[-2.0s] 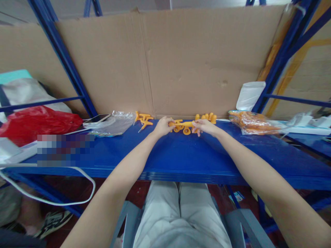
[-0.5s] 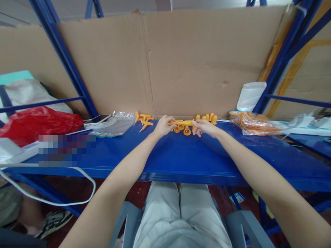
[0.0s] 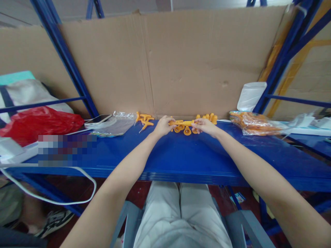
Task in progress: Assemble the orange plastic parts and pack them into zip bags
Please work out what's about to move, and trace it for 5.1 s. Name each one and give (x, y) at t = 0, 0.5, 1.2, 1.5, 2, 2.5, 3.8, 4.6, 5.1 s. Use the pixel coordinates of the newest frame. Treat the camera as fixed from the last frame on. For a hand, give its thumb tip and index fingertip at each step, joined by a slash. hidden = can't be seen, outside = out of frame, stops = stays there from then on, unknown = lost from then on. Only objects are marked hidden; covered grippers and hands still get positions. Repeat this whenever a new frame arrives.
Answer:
orange double-ended plastic assembly: (184, 123) (184, 123) (183, 123) (182, 123) (177, 122) (182, 122) stops
clear zip bag with colorful header: (116, 124) (116, 124) (116, 124) (116, 124) (116, 124) (116, 124) (116, 124) (118, 117) (120, 112)
left hand: (174, 125)/(175, 122) (174, 125)/(176, 122) (172, 125)/(174, 122) (172, 125)/(174, 122) (169, 120)/(172, 118) (175, 116)/(179, 115) (134, 129)/(130, 127) unknown
right hand: (188, 123)/(190, 124) (190, 116)/(191, 128) (187, 124)/(187, 123) (190, 120)/(189, 123) (198, 119)/(196, 121) (200, 124)/(197, 124) (198, 125)/(195, 127) stops

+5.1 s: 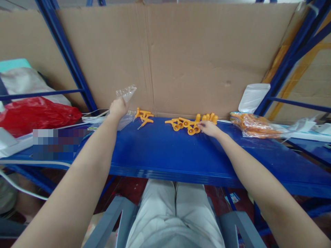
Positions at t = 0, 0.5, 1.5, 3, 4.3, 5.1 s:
clear zip bag with colorful header: (118, 107) (148, 105) (156, 126) stops
orange plastic stem with flared head: hidden hidden hidden hidden (183, 114) (181, 126)
left hand: (125, 104)/(124, 103) (155, 113)/(158, 111) (153, 131)/(157, 133) (164, 134)/(176, 133) (170, 131)/(170, 133) (172, 128)/(172, 130)
right hand: (198, 125)/(195, 127) (198, 125)/(195, 126) (196, 123)/(192, 121) (180, 133)/(174, 125) (191, 118)/(189, 112) (185, 128)/(182, 122)

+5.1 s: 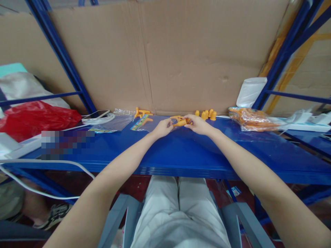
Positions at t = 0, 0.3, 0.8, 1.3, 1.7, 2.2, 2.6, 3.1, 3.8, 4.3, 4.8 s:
orange plastic stem with flared head: (180, 123) (180, 123) (175, 126) (165, 128) (161, 127) (156, 127) (158, 128) (164, 126) (160, 128) (153, 128) (149, 128)
left hand: (172, 126)/(171, 127) (173, 126)/(173, 128) (174, 125)/(176, 126) (175, 124)/(175, 126) (174, 116)/(173, 119) (173, 113)/(170, 114) (174, 118)/(170, 120) (164, 113)/(161, 116) (160, 114)/(155, 116) (161, 112)/(159, 114) (162, 112)/(161, 115)
right hand: (184, 125)/(181, 120) (182, 125)/(179, 119) (176, 130)/(174, 125) (173, 132)/(174, 132) (168, 130)/(169, 128) (164, 132)/(162, 126) (166, 131)/(166, 129) (172, 127)/(173, 127) (161, 130)/(166, 128) (161, 133)/(162, 130) (159, 133)/(159, 133)

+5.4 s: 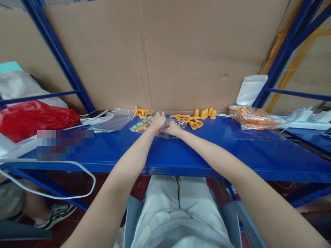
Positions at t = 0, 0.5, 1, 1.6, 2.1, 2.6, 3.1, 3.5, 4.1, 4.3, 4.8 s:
orange plastic stem with cup end: (193, 125) (193, 125) (193, 125) (193, 125) (193, 125) (193, 125) (193, 125) (193, 123) (197, 115) (199, 106) (187, 121)

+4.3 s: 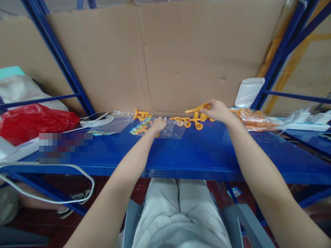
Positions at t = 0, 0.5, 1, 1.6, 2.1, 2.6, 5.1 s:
orange plastic stem with cup end: (198, 109) (186, 124) (177, 128) (169, 128) hidden hidden (160, 124)
right hand: (200, 110)/(202, 108) (191, 123)/(190, 120) (181, 131)/(180, 129) (172, 132)/(173, 132) (165, 129)/(165, 129) (163, 128)/(164, 129) (168, 128)/(165, 129)

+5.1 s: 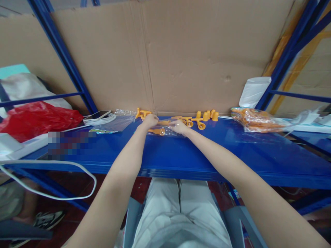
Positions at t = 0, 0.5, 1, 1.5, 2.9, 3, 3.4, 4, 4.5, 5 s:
orange double-ended plastic assembly: (185, 121) (185, 121) (183, 120) (186, 121) (188, 105) (188, 106) (178, 113) (171, 113) (167, 113) (181, 103)
right hand: (170, 127)/(167, 128) (170, 129)/(165, 130) (181, 125)/(176, 127) (189, 126)/(184, 122) (182, 104)/(184, 99) (181, 107)/(182, 101) (179, 116)/(173, 107) (175, 115)/(175, 112) (171, 122)/(170, 115) (181, 105)/(183, 104)

